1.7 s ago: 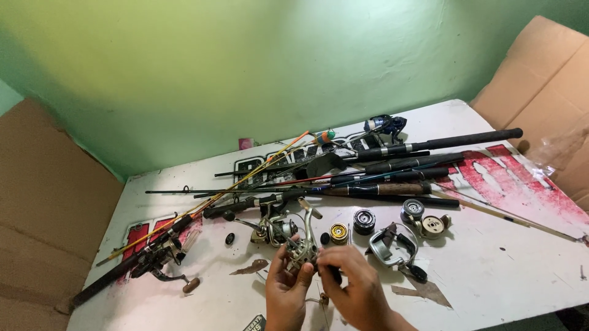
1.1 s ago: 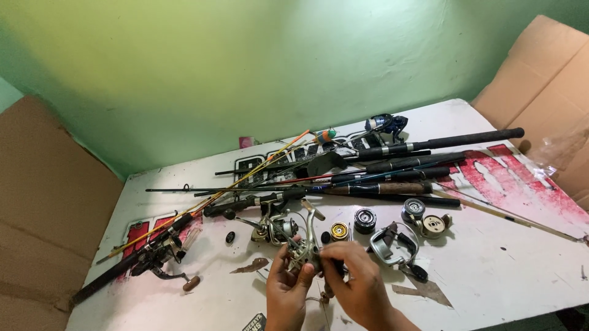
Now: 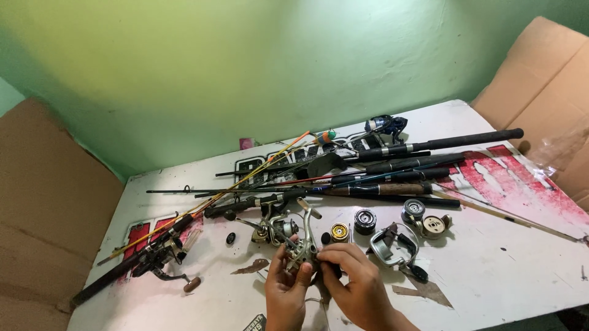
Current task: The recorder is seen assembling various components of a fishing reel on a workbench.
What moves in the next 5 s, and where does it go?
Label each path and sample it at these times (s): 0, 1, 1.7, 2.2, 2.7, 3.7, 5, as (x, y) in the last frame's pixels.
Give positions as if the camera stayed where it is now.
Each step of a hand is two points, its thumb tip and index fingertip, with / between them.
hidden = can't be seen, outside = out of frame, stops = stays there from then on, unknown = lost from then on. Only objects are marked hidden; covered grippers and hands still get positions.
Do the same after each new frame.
left hand: (309, 266)/(296, 238) (309, 267)/(294, 239) (309, 265)/(295, 237) (309, 267)/(294, 238) (307, 267)/(295, 239) (320, 275)/(308, 245) (313, 270)/(300, 242)

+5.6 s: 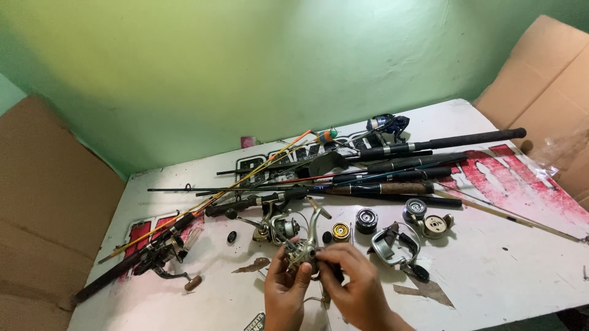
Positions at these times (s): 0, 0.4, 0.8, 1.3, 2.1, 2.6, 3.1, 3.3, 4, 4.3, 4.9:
silver fishing reel body: (305, 253) (301, 252) (306, 253) (305, 252) (304, 251) (303, 252) (302, 253) (300, 250) (299, 252) (298, 254) (315, 268)
dark gray-brown scrap of sandpaper: (332, 273) (331, 278) (334, 274) (334, 279) (333, 278) (332, 275) (332, 278) (330, 282) (326, 284) (331, 278) (340, 262)
left hand: (309, 267)/(297, 239) (306, 268)/(294, 241) (310, 267)/(299, 241) (311, 268)/(298, 240) (309, 265)/(297, 239) (309, 265)/(297, 241) (307, 268)/(295, 242) (304, 265)/(292, 240) (305, 268)/(293, 243) (302, 266)/(296, 244) (327, 285)/(315, 245)
right hand: (319, 270)/(317, 261) (315, 275)/(314, 265) (322, 270)/(321, 258) (321, 275)/(319, 266) (321, 271)/(317, 262) (319, 270)/(317, 258) (318, 273)/(316, 264) (314, 278)/(312, 268) (320, 278)/(313, 264) (324, 269)/(320, 257) (327, 257)/(322, 245)

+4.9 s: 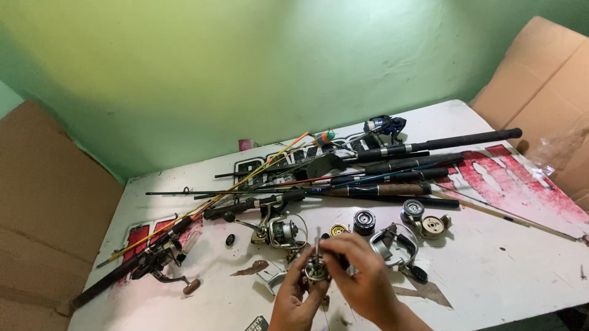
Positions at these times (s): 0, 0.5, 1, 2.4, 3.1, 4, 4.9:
silver fishing reel body: (315, 268) (306, 278) stops
dark gray-brown scrap of sandpaper: (339, 263) (332, 283) (333, 286) (337, 283) (339, 286) stops
left hand: (326, 286)/(314, 246) (311, 276)/(313, 262) (311, 279)/(314, 266) (314, 284)/(318, 270) (315, 284)/(318, 268) (312, 281)/(311, 267) (312, 281)/(312, 266)
right hand: (326, 258)/(321, 246) (322, 261)/(319, 251) (320, 266)/(316, 257) (330, 257)/(322, 250) (327, 263)/(321, 254) stops

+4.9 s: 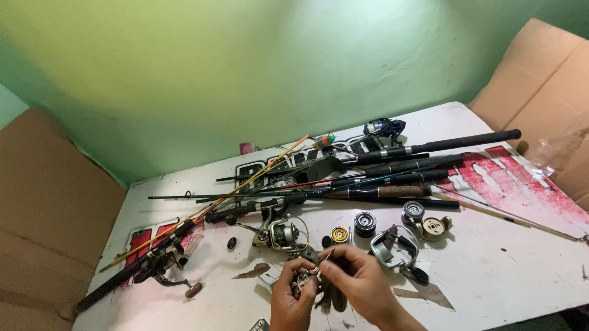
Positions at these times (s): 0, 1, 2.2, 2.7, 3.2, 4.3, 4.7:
dark gray-brown scrap of sandpaper: (336, 291) (338, 281) (331, 294) (334, 276) (332, 269) (334, 269) (338, 265)
left hand: (312, 283)/(312, 269) (314, 282)/(313, 269) (313, 282)/(311, 268) (311, 277)/(313, 266) (313, 279)/(314, 268) (314, 279)/(316, 268) (295, 269)/(298, 260)
right hand: (323, 269)/(318, 259) (330, 260)/(325, 252) (324, 272)/(315, 260) (323, 271)/(319, 261) (325, 266)/(323, 255) (325, 264)/(325, 255) (342, 254)/(341, 244)

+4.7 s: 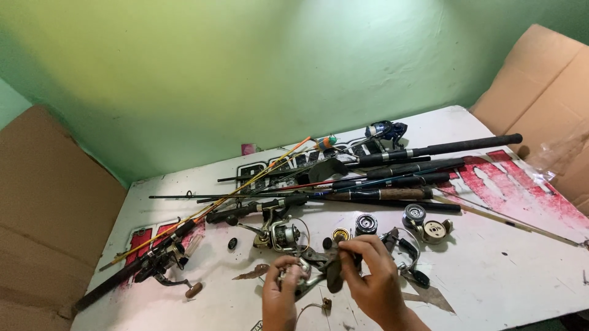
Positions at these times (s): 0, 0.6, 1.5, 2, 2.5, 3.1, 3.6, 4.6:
silver fishing reel body: (296, 277) (292, 278) (290, 280) (290, 277) (292, 278) (278, 276) (300, 279) (300, 277)
dark gray-brown scrap of sandpaper: (339, 267) (337, 261) (330, 258) (342, 264) (340, 262) (342, 279) (318, 286) (325, 284)
left hand: (295, 271)/(298, 262) (308, 278)/(290, 260) (308, 282)/(285, 262) (298, 282)/(282, 261) (300, 281)/(284, 261) (286, 275)/(266, 260) (308, 280)/(299, 260) (305, 276)/(291, 260)
right hand: (343, 256)/(342, 246) (344, 252)/(340, 243) (326, 261)/(322, 257) (342, 257)/(336, 247) (333, 259)/(329, 249) (330, 281)/(325, 275) (316, 291)/(308, 273) (313, 293)/(308, 278)

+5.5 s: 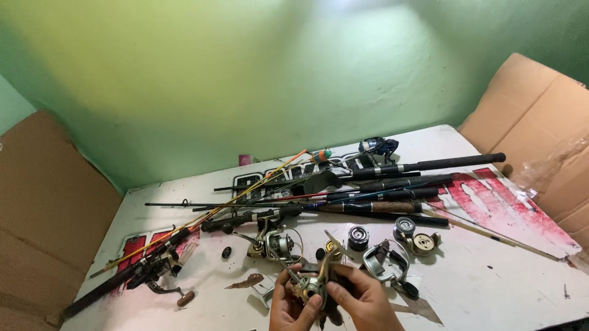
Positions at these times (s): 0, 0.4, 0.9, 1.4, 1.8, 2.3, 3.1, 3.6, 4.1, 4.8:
silver fishing reel body: (311, 287) (307, 282) (301, 283) (301, 282) (301, 273) (302, 271) (289, 276) (267, 288) (271, 287) (281, 291)
dark gray-brown scrap of sandpaper: (337, 294) (334, 288) (321, 279) (316, 272) (321, 271) (325, 274) (328, 298) (348, 282) (342, 289) (342, 289)
silver reel rotor with bail arm: (386, 263) (386, 263) (386, 263) (386, 263) (386, 263) (386, 263) (386, 263) (386, 263) (383, 259) (378, 249)
left hand: (315, 300)/(299, 266) (310, 294)/(296, 266) (304, 292)/(289, 265) (308, 294)/(294, 266) (311, 284)/(298, 259) (310, 282)/(295, 256) (294, 286)/(281, 258) (262, 290)/(255, 268) (262, 286)/(260, 265) (261, 279)/(276, 265)
right hand: (331, 290)/(324, 270) (329, 289)/(323, 273) (321, 290)/(318, 274) (323, 275)/(317, 261) (318, 279)/(316, 264) (322, 275)/(318, 264) (323, 295)/(316, 286) (348, 284)/(342, 269) (368, 270)/(371, 247) (392, 242)/(385, 232)

